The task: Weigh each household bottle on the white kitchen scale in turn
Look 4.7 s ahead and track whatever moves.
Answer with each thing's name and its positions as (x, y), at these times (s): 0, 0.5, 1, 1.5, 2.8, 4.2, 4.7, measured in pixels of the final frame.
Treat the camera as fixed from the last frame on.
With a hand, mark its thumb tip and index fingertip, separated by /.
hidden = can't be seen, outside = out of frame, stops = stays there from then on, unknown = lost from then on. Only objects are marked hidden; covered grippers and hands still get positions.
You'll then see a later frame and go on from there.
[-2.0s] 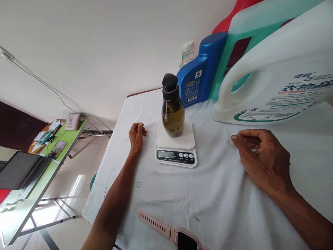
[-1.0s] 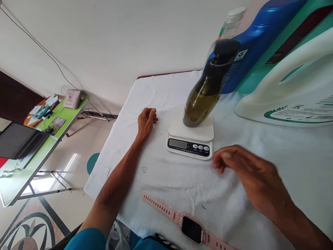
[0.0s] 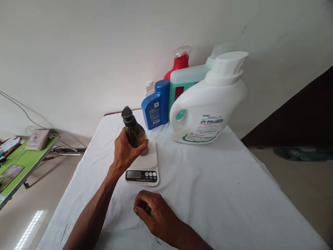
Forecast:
dark olive pump bottle: (136, 135) (208, 135) (214, 139) (211, 143) stops
blue plastic bottle: (156, 108) (156, 108) (156, 108) (156, 108) (136, 133) (106, 105) (106, 105)
left hand: (147, 141)/(134, 136) (220, 157)/(206, 132) (230, 165)/(211, 131) (155, 111)/(140, 102) (130, 143)/(127, 131) (112, 140)/(118, 149) (111, 141)/(120, 149)
right hand: (136, 210)/(139, 214) (137, 211)/(142, 213) (136, 210)/(141, 212) (136, 208)/(141, 211) (135, 203)/(140, 212) stops

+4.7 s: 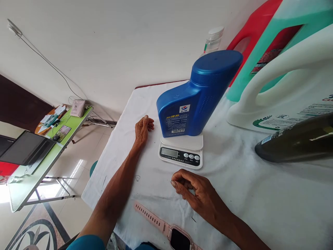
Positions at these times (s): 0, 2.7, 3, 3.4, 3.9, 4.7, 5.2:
small clear bottle with white cap: (212, 42) (212, 42) (203, 55) (190, 75) (189, 106) (182, 110) (182, 110)
left hand: (147, 113)/(154, 123) (215, 62)/(194, 47) unknown

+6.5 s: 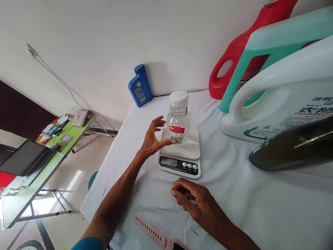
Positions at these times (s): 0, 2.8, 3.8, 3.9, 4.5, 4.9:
red detergent jug with clear cap: (237, 56) (216, 70) (177, 102) (178, 104) (177, 109) (177, 108)
left hand: (177, 139)/(165, 119) (220, 59)/(205, 75) (165, 101)/(149, 118) (169, 105)/(151, 121) (162, 111)/(155, 122) (139, 120)/(144, 132)

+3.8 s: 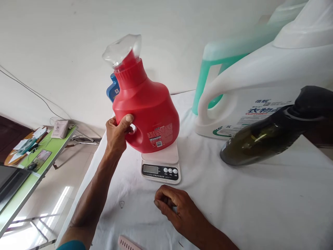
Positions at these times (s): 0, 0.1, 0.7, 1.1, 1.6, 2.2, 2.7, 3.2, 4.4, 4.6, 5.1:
red detergent jug with clear cap: (147, 111) (148, 113) (149, 118) (149, 117) (149, 117) (149, 117) (149, 117) (149, 119) (111, 106) (112, 103) (108, 102)
left hand: (132, 113)/(122, 129) (136, 117)/(125, 132) (132, 123)/(130, 133) (115, 131)/(124, 142) (126, 134)/(126, 147) (128, 136)/(127, 147) (113, 136)/(125, 136) (120, 117)/(123, 135) (95, 100)/(101, 115) (96, 99)/(102, 113) (163, 89)/(153, 88)

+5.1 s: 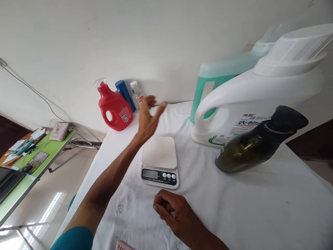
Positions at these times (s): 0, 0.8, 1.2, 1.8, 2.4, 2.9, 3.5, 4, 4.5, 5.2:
large white detergent jug: (258, 101) (230, 103) (187, 89) (150, 117) (152, 119) (153, 117) (153, 117) (153, 117) (148, 109) (140, 97)
left hand: (164, 100)/(155, 98) (212, 90)/(200, 107) (158, 76)/(154, 100) (123, 113)/(120, 128) (120, 117)/(127, 134) (111, 128)/(123, 140) (127, 135)/(127, 148) (129, 136)/(128, 149) unknown

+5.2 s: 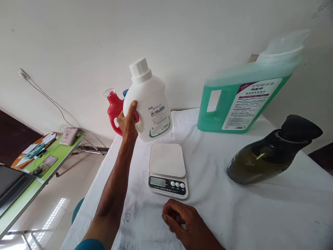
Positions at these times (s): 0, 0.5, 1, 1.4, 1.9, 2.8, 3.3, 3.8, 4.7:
dark olive pump bottle: (267, 156) (267, 156) (267, 156) (267, 156) (240, 149) (158, 140) (159, 140) stops
left hand: (131, 101)/(129, 117) (137, 97)/(134, 111) (140, 100)/(134, 104) (274, 160)/(223, 107) (266, 165)/(241, 150) (169, 148)/(159, 145) (166, 147)/(158, 138) (136, 148)/(139, 155) (140, 152)/(140, 157)

